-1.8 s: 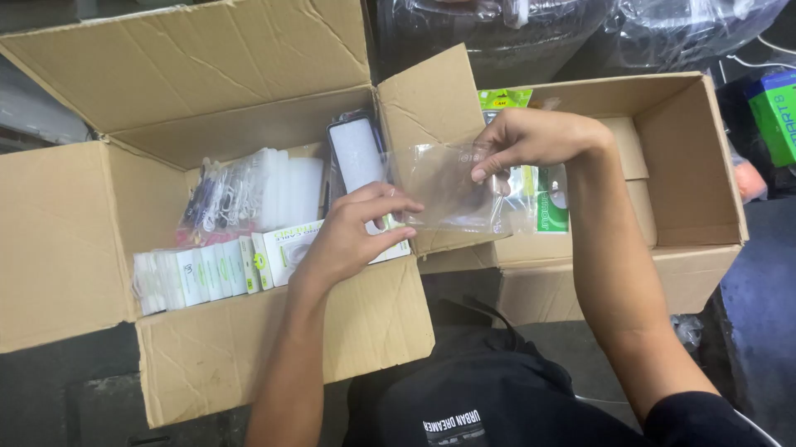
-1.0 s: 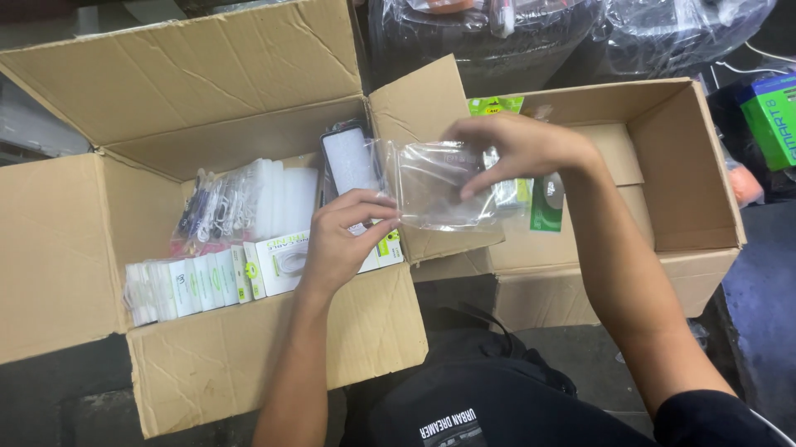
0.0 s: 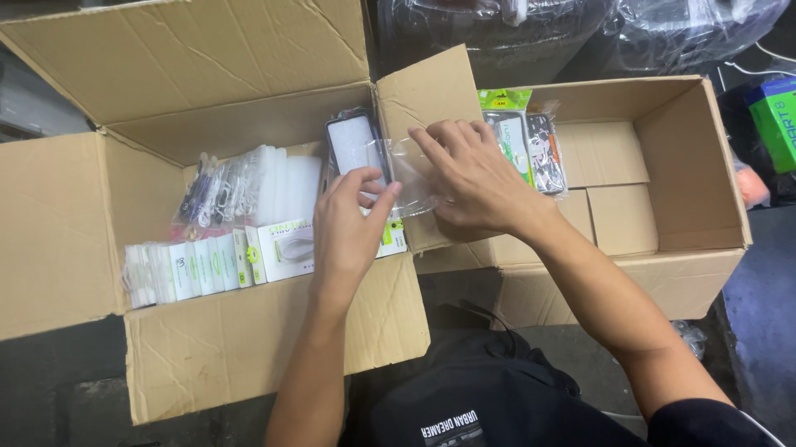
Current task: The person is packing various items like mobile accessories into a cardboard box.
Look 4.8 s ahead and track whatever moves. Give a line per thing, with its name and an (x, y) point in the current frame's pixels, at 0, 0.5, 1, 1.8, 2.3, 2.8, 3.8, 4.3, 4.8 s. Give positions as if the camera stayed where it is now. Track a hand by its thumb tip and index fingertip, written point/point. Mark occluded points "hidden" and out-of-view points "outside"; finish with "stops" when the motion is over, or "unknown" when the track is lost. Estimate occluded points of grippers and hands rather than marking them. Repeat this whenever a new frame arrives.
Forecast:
left hand: (395, 187)/(379, 173) (389, 178)/(390, 180) (401, 191)/(386, 171) (371, 170)/(375, 167) (367, 166)/(375, 165) (373, 180)/(369, 161) (369, 190)/(364, 168) (375, 197)/(381, 187) (367, 154)/(374, 159)
right hand: (436, 202)/(415, 130) (448, 203)/(417, 133) (447, 202)/(412, 130) (434, 203)/(400, 137) (435, 201)/(405, 133) (444, 185)/(416, 122) (427, 197)/(397, 126) (436, 179)/(413, 127) (440, 188)/(413, 131)

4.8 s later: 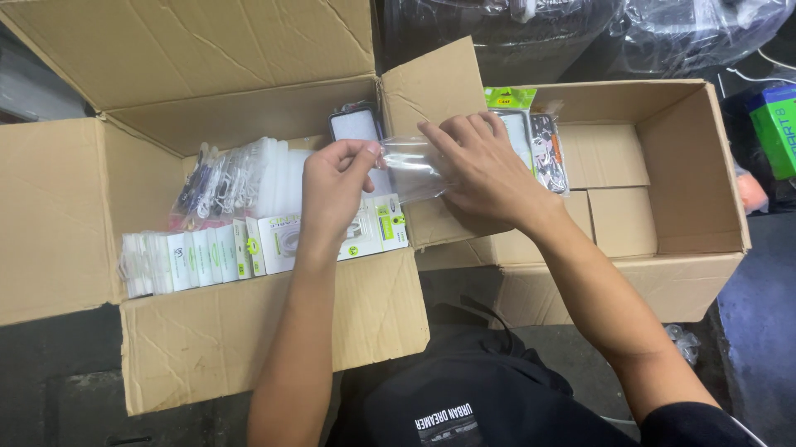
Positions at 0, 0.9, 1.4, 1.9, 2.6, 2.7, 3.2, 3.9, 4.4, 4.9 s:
clear plastic bag with green header: (427, 169) (440, 157) (438, 157) (438, 156) (447, 151) (449, 153) (446, 167) (434, 176) (419, 173) (418, 175)
black Jordan phone case with foam insert: (356, 132) (361, 150) (358, 144) (327, 132) (345, 185) (351, 190) (358, 206) (376, 181) (373, 173) (397, 176)
left hand: (375, 147)/(381, 152) (363, 167)/(337, 164) (358, 177)/(351, 163) (333, 169)/(326, 139) (319, 217)/(313, 157) (323, 220)/(317, 161) (322, 215)/(330, 176) (343, 174)/(335, 135) (371, 176)/(311, 122) (395, 177)/(346, 117)
right hand: (447, 184)/(422, 124) (461, 186)/(451, 115) (458, 189)/(449, 116) (458, 188)/(447, 115) (465, 180)/(455, 104) (465, 181)/(455, 107) (453, 195)/(437, 121) (432, 214)/(425, 127) (427, 225)/(425, 129) (433, 221)/(421, 128)

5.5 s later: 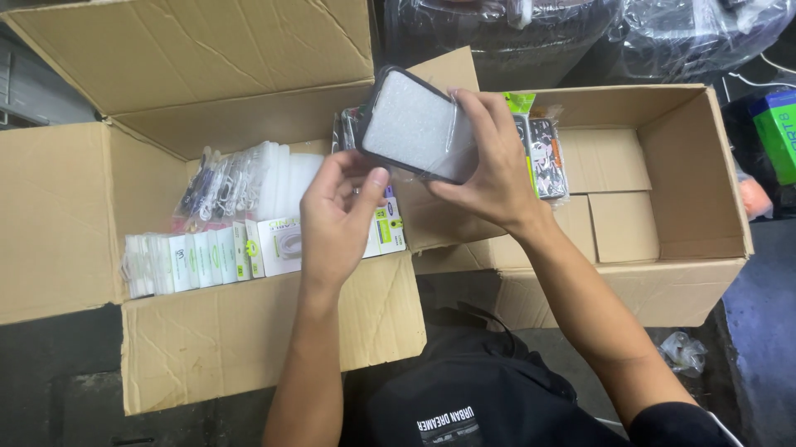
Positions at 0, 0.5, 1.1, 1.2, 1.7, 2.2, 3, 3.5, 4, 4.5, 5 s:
clear plastic bag with green header: (425, 134) (421, 134) (430, 151) (429, 151) (414, 154) (401, 177) (411, 174) (402, 194) (408, 200) (410, 201) (390, 213)
black Jordan phone case with foam insert: (420, 130) (417, 130) (428, 140) (426, 139) (415, 141) (400, 164) (413, 163) (403, 185) (412, 190) (411, 191) (391, 204)
left hand: (381, 175)/(375, 154) (385, 163)/(387, 156) (373, 154)/(381, 153) (370, 152)/(378, 151) (365, 143)/(372, 141) (352, 126)/(358, 128) (368, 125)/(371, 126) (370, 118)/(376, 118) (418, 166)/(391, 107) (390, 156)/(384, 131) (366, 145)/(367, 126)
right hand: (434, 181)/(456, 87) (411, 203)/(447, 82) (398, 194)/(380, 111) (396, 190)/(384, 107) (398, 180)/(405, 126) (413, 171)/(414, 124) (431, 160)/(444, 146) (427, 166)/(439, 151) (437, 143)/(452, 136) (426, 142)/(485, 46) (421, 137)/(412, 128)

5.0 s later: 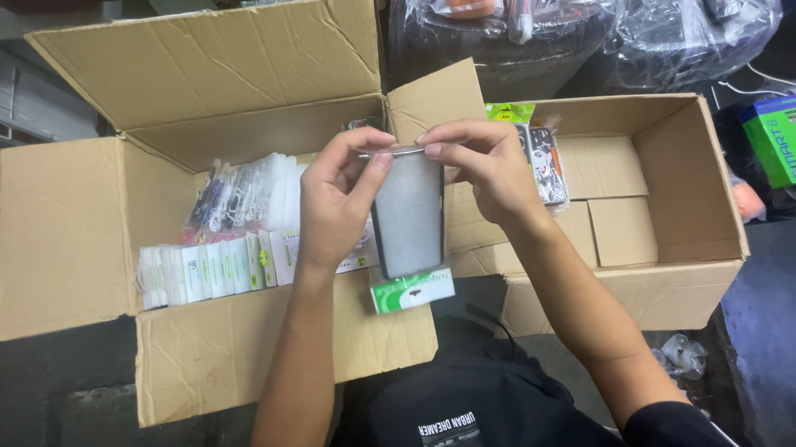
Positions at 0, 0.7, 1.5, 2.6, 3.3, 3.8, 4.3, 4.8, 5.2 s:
clear plastic bag with green header: (409, 223) (396, 241) (392, 201) (360, 206) (394, 204) (511, 121) (562, 105) (557, 122) (543, 145)
black Jordan phone case with foam insert: (409, 215) (392, 229) (388, 192) (358, 198) (394, 198) (511, 125) (564, 120) (560, 133) (545, 151)
left hand: (387, 159)/(387, 141) (332, 173)/(351, 164) (350, 151)/(336, 120) (314, 149)/(326, 135) (375, 163)/(379, 144) (435, 154)/(469, 152) (556, 180)/(536, 149) (557, 182)/(545, 150) (533, 190)/(520, 167)
right hand: (437, 150)/(428, 142) (420, 164)/(397, 148) (395, 146)/(387, 131) (375, 166)/(376, 138) (430, 171)/(429, 146) (538, 183)/(542, 169) (582, 171)/(585, 125) (574, 163)/(569, 141) (559, 177)/(556, 160)

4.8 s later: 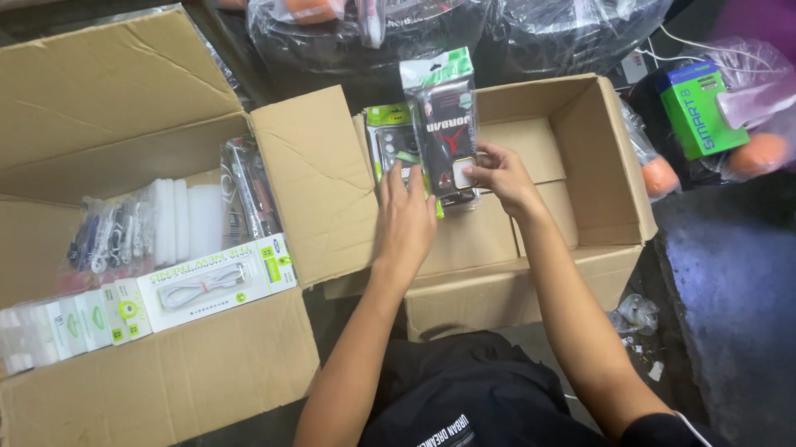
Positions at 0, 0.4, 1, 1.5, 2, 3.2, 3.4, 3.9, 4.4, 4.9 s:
clear plastic bag with green header: (445, 128) (452, 146) (454, 153) (449, 152) stops
black Jordan phone case with foam insert: (448, 139) (452, 153) (453, 160) stops
left hand: (433, 197)/(415, 165) (421, 204)/(406, 181) (431, 204)/(410, 176) (429, 203)/(410, 175) (430, 200)/(411, 172) (171, 157)/(208, 159) (169, 176)/(190, 174) (236, 206)/(233, 200) (238, 208)/(238, 209) (240, 197)/(236, 205)
right hand: (465, 170)/(461, 146) (469, 178)/(466, 161) (470, 179)/(478, 150) (467, 181)/(470, 151) (468, 184)/(469, 144) (267, 208)/(252, 192) (230, 221)/(218, 212) (249, 224)/(237, 221) (227, 239)/(225, 225) (218, 243)/(218, 222)

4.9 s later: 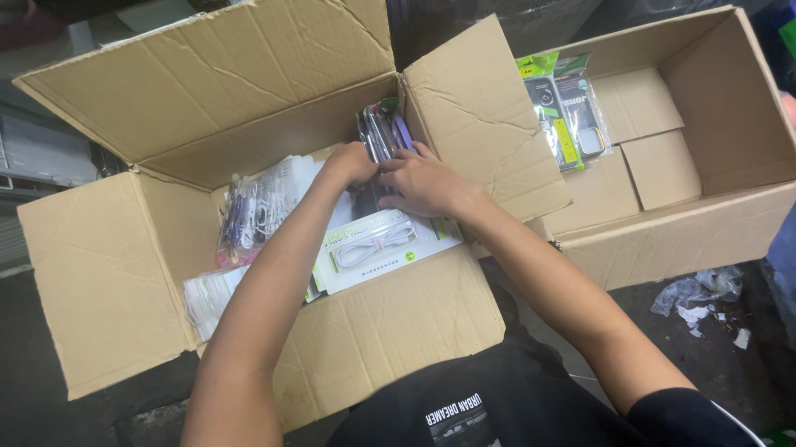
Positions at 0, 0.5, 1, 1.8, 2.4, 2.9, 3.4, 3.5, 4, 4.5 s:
silver-edged clear phone case in pink-tagged sleeve: hidden (366, 187) (335, 181) (317, 162) (351, 166) (330, 161) (367, 111) (383, 111) (404, 131) (403, 132)
left hand: (375, 167)/(368, 176) (383, 166)/(366, 164) (333, 163)/(330, 153) (294, 148)/(292, 141) (349, 159)/(333, 152) (326, 149)/(308, 136) (335, 114)/(345, 107) (349, 114)/(361, 112) (336, 173)/(349, 154) (332, 151)/(338, 150)
right hand: (385, 206)/(378, 186) (390, 197)/(388, 188) (388, 197)/(390, 185) (374, 191)/(393, 179) (379, 180)/(387, 178) (374, 155)/(375, 150) (385, 110)/(373, 111) (398, 109)/(392, 101) (421, 115)/(417, 121) (421, 119)/(417, 123)

